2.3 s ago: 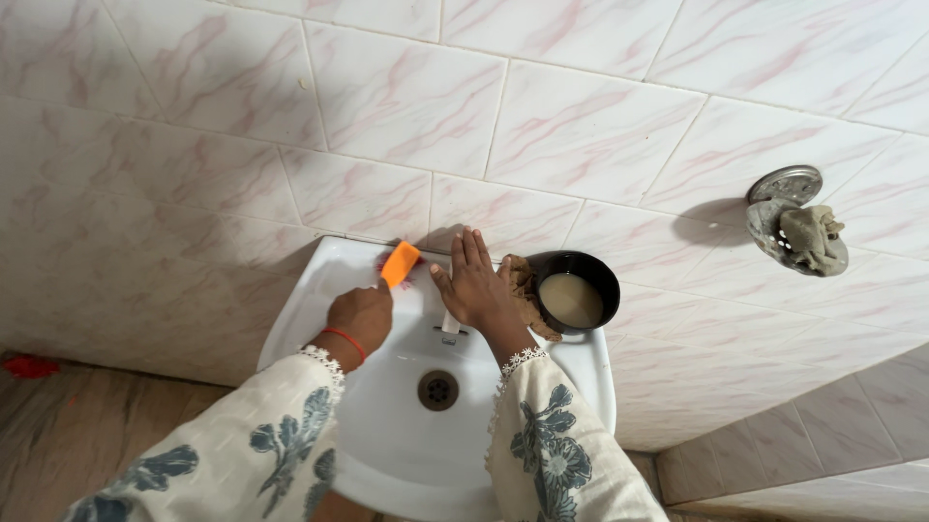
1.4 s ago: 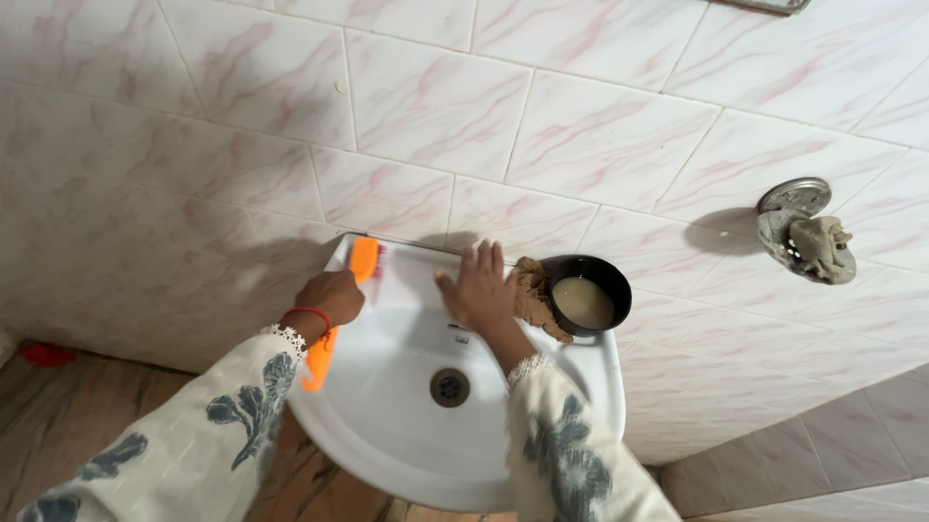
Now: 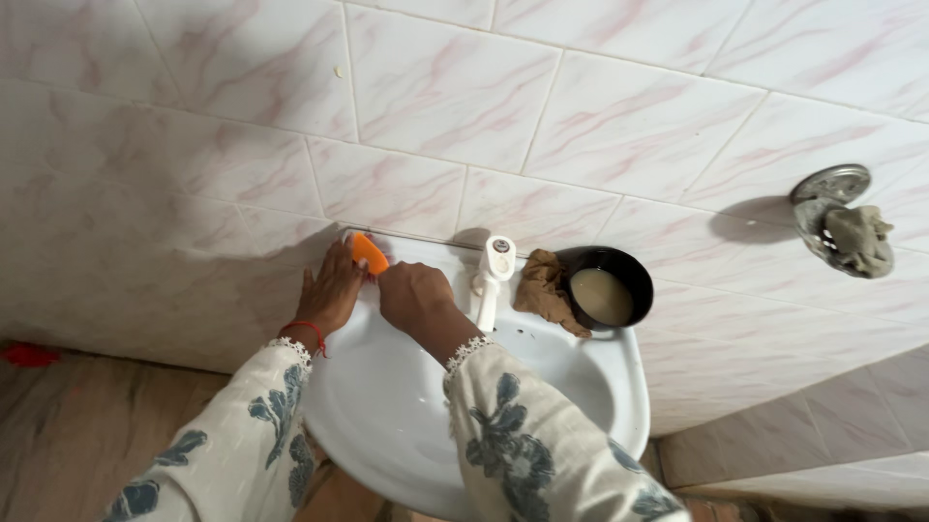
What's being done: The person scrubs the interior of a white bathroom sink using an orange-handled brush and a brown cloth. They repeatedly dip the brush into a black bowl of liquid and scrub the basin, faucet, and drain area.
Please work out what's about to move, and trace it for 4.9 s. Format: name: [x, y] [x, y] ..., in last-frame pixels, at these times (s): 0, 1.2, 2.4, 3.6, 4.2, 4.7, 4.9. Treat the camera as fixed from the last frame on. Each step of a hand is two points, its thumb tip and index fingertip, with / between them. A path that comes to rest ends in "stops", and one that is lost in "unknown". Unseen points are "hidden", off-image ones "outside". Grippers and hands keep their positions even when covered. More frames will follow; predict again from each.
orange scrub brush with red bristles: [372, 257] [427, 266] [421, 254] [426, 260] [426, 260] [379, 272] [375, 260]
right hand: [399, 293]/[401, 299] [436, 318]/[450, 291] [418, 298]/[434, 278] [425, 306]/[440, 284] [433, 307]/[443, 289] [419, 279]/[417, 284] [411, 271]/[413, 275]

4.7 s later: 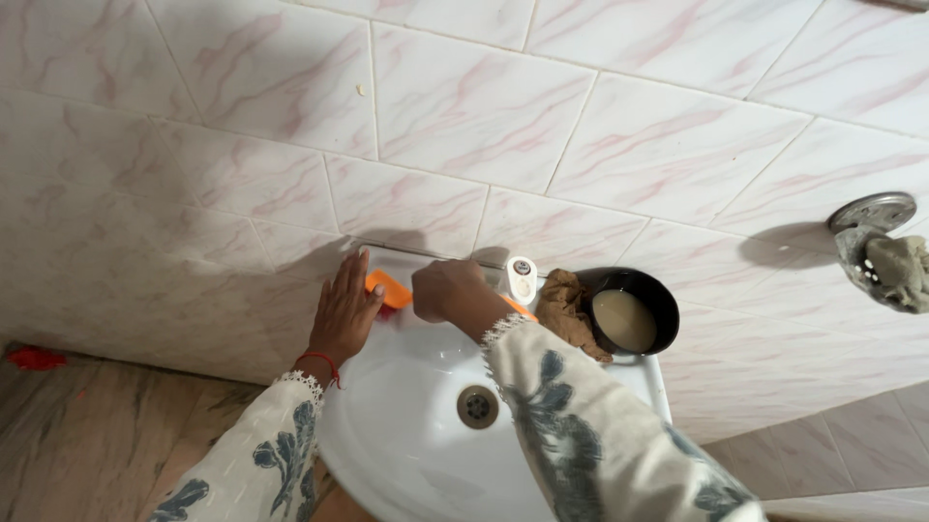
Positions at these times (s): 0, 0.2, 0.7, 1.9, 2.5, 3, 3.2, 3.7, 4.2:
orange scrub brush with red bristles: [392, 293] [388, 280] [395, 275] [394, 293] [438, 277] [389, 315] [366, 370] [375, 342] [374, 360]
left hand: [379, 289]/[362, 252] [380, 289]/[364, 252] [381, 290]/[370, 258] [390, 291]/[375, 257] [388, 293]/[374, 260] [342, 257]/[364, 251] [345, 264]/[372, 263] [360, 271]/[380, 271] [377, 289]/[386, 281]
right hand: [433, 301]/[431, 306] [425, 292]/[427, 296] [428, 299]/[434, 304] [427, 319]/[430, 324] [468, 300]/[473, 304] [428, 341]/[429, 336] [418, 379]/[413, 370] [416, 360]/[426, 359] [410, 372]/[419, 373]

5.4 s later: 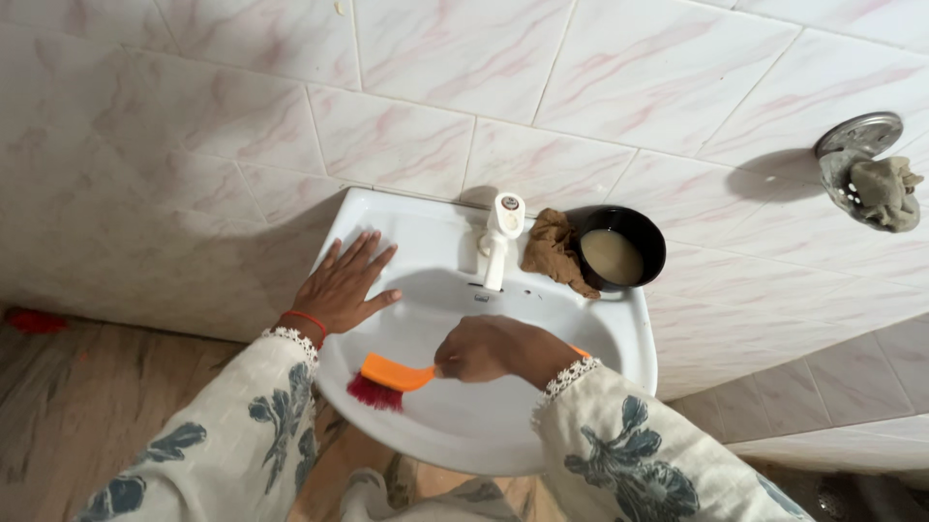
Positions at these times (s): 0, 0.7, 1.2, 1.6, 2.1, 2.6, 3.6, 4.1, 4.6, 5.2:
orange scrub brush with red bristles: [399, 376] [409, 365] [400, 365] [419, 378] [462, 393] [499, 394] [482, 330] [481, 334] stops
left hand: [398, 295]/[389, 242] [393, 294]/[384, 237] [389, 305]/[388, 251] [390, 302]/[386, 250] [388, 308]/[387, 256] [394, 305]/[389, 254] [404, 304]/[399, 252] [406, 311]/[405, 259] stops
right hand: [443, 375]/[445, 370] [449, 365]/[455, 367] [441, 368]/[453, 368] [458, 376]/[466, 377] [502, 388]/[505, 383] [539, 388]/[558, 381] [518, 340]/[519, 339] [515, 333]/[524, 333] [509, 349]/[518, 350] [504, 350]/[518, 357]

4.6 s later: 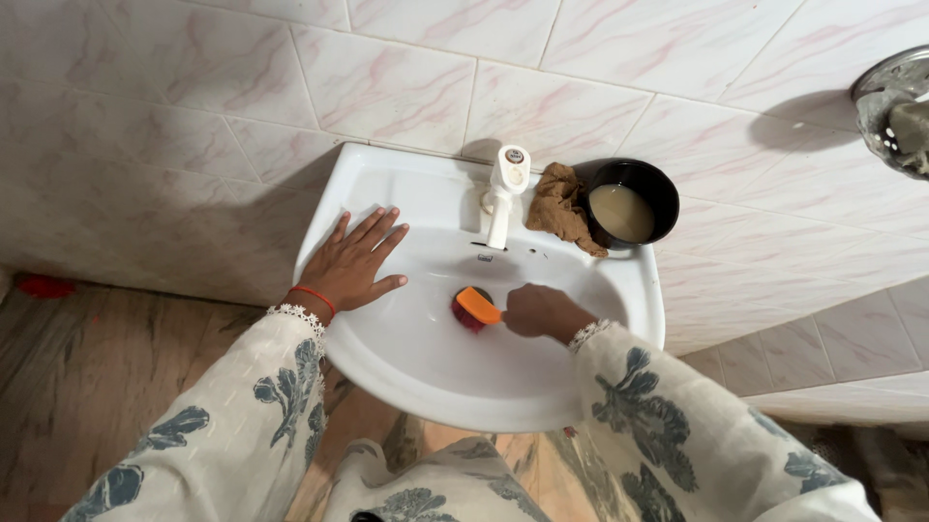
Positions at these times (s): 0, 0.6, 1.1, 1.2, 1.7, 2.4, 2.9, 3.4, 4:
orange scrub brush with red bristles: [480, 307] [480, 309] [429, 296] [445, 313] [439, 319] [446, 322] [450, 320] [432, 319] [521, 298]
left hand: [406, 280]/[405, 225] [407, 282]/[406, 226] [408, 281]/[405, 225] [408, 280]/[406, 224] [405, 283]/[405, 227] [430, 289]/[429, 225] [411, 310]/[431, 227] stops
right hand: [511, 318]/[521, 319] [506, 319]/[521, 326] [462, 312]/[467, 316] [491, 329]/[503, 329] [477, 328]/[498, 336] [479, 333]/[498, 333] [484, 326]/[502, 326] [478, 327]/[490, 327] [547, 309]/[536, 291]

